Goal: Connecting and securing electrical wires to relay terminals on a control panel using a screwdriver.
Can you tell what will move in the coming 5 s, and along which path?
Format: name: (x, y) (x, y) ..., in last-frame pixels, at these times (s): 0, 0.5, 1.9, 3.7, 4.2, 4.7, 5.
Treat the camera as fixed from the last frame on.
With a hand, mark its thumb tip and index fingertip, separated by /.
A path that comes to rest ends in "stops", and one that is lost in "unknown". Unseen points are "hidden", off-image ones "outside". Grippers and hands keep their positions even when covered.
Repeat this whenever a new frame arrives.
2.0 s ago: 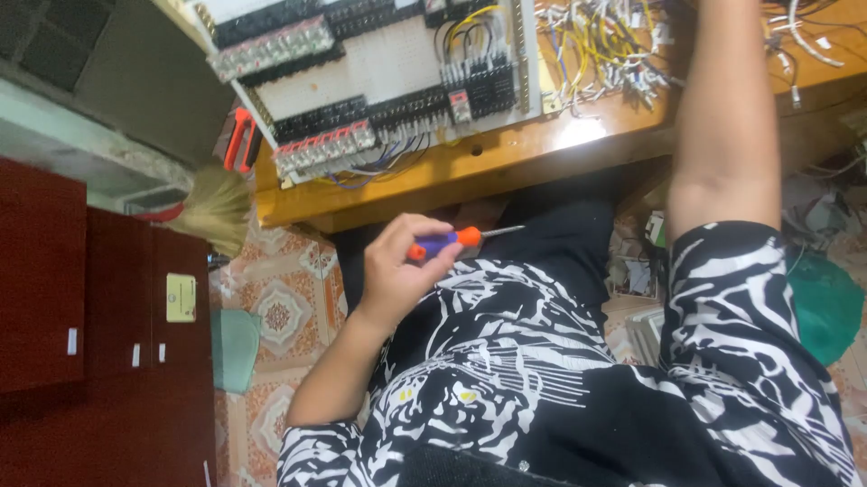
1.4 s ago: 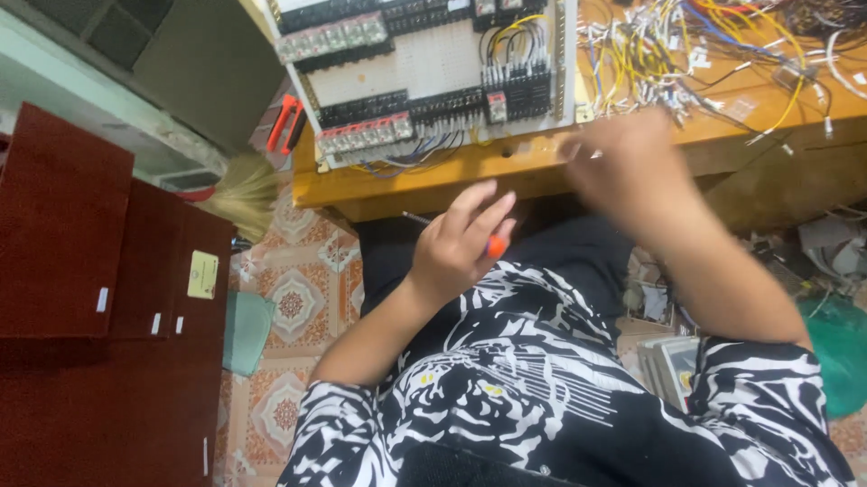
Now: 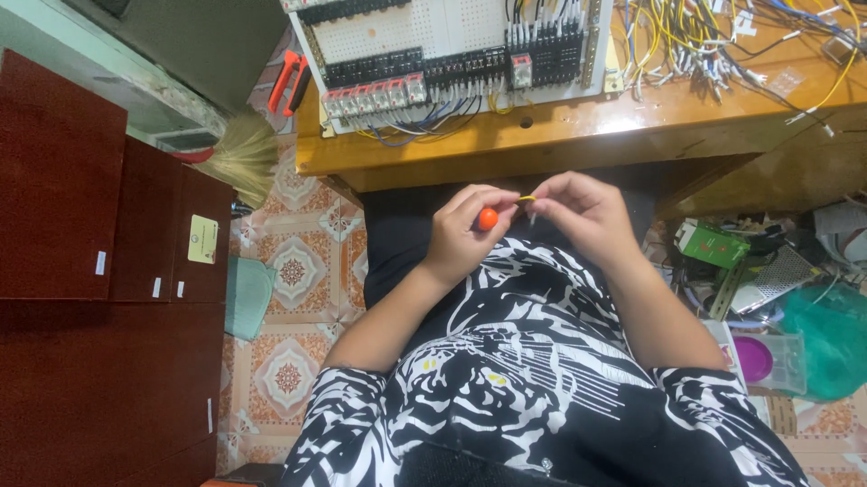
orange and purple screwdriver: (486, 219) (492, 214) (514, 189) (579, 55) (573, 65) (569, 73) (588, 87)
short yellow wire with white ends: (527, 199) (534, 191) (567, 175) hidden hidden hidden outside
left hand: (513, 210)/(515, 195) (523, 206)/(526, 193) (552, 187)/(551, 174) (592, 95)/(633, 76) (562, 55)/(597, 32) (574, 85)/(624, 54) (594, 72)/(639, 44)
right hand: (530, 204)/(530, 196) (532, 189)/(534, 186) (555, 186)/(554, 169) unknown

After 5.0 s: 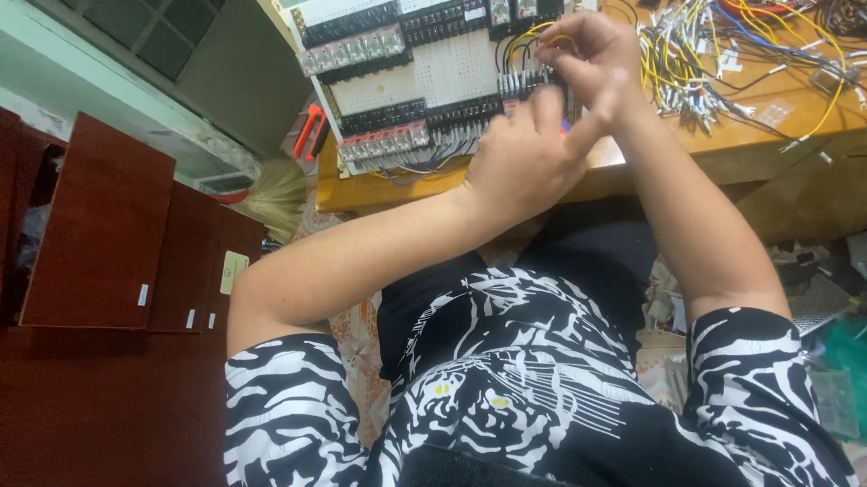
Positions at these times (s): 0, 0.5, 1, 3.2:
orange and purple screwdriver: (564, 129) (553, 119) (525, 112) (505, 122)
left hand: (568, 115)/(605, 90) (584, 130)/(570, 124) (539, 122)/(538, 116) (513, 141)/(497, 130)
right hand: (539, 51)/(544, 39) (537, 47)/(544, 43) (535, 51)/(539, 51) (541, 61)/(543, 61)

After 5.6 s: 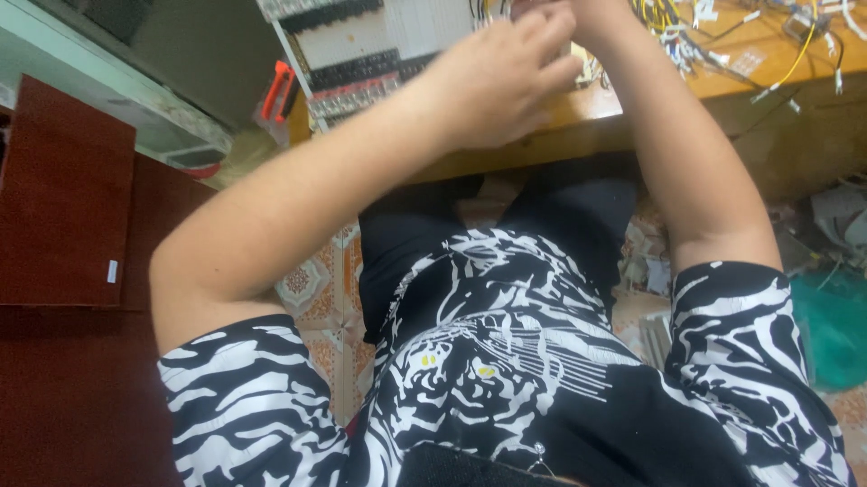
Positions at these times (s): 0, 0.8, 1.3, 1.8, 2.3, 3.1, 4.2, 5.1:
orange and purple screwdriver: hidden hidden (496, 43) (509, 22) (496, 56) hidden (553, 64) (551, 46)
left hand: (539, 95)/(563, 61) (536, 48)/(560, 39) (516, 45)/(508, 41) (515, 44)/(511, 28) (502, 77)/(498, 67) (573, 63)/(608, 51) (575, 89)/(633, 81) (554, 50)/(578, 17)
right hand: (520, 10)/(526, 17) (530, 2)/outside outside (552, 13)/outside (544, 8)/(546, 2) outside (532, 2)/outside (535, 7)/outside

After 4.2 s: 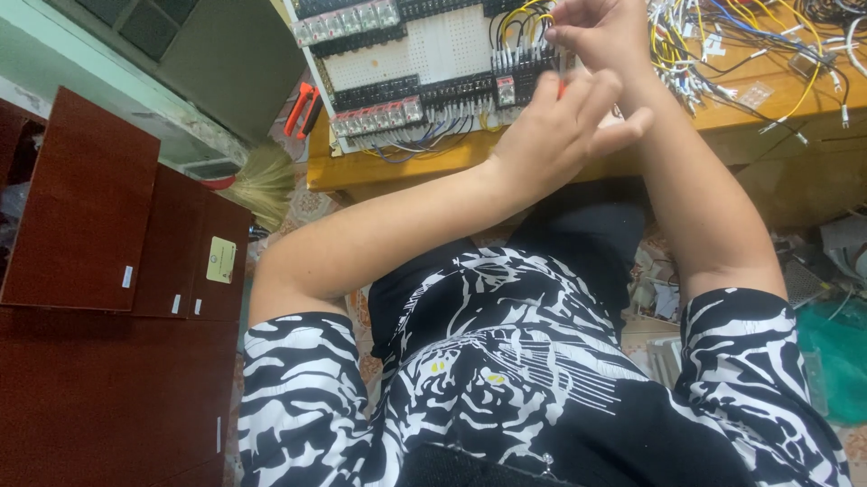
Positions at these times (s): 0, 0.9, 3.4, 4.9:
orange and purple screwdriver: (562, 89) (561, 73) (545, 243) hidden
left hand: (583, 113)/(640, 107) (564, 77)/(588, 47) (557, 251)/(551, 231) (564, 78)/(585, 38)

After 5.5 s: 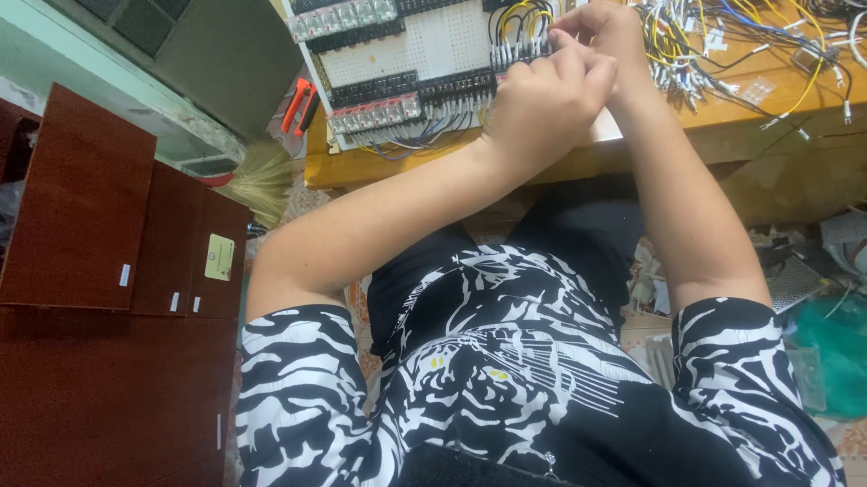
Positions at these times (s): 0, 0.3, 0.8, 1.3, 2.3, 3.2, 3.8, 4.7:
left hand: (602, 94)/(576, 54) (607, 88)/(575, 52) (573, 60)/(586, 51) (582, 69)/(605, 68) (578, 79)/(598, 78) (433, 235)/(438, 235) (450, 242)/(453, 240) (457, 249)/(458, 244)
right hand: (553, 35)/(553, 35) (550, 37)/(553, 35) (557, 34)/(553, 34) (564, 31)/(554, 35) (558, 37)/(554, 36) (553, 57)/(555, 16) (551, 59)/(557, 18) outside/(708, 2)

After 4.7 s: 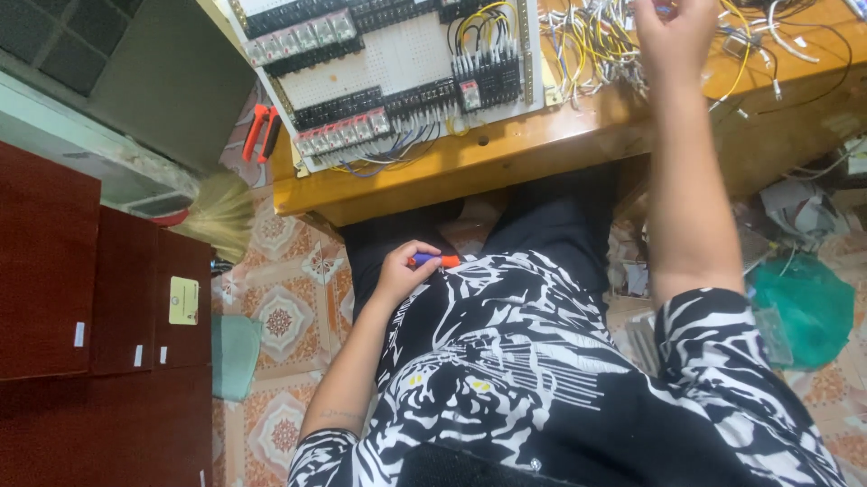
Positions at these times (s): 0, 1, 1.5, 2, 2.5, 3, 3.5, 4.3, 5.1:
orange and purple screwdriver: (440, 261) (440, 261) (440, 261) (439, 264) (439, 262) (439, 260) (438, 265) (435, 261) (420, 265)
yellow wire with white ends: hidden hidden hidden hidden hidden hidden outside (503, 195) (590, 50)
right hand: outside/(643, 4) (629, 10)/(631, 14) outside unknown

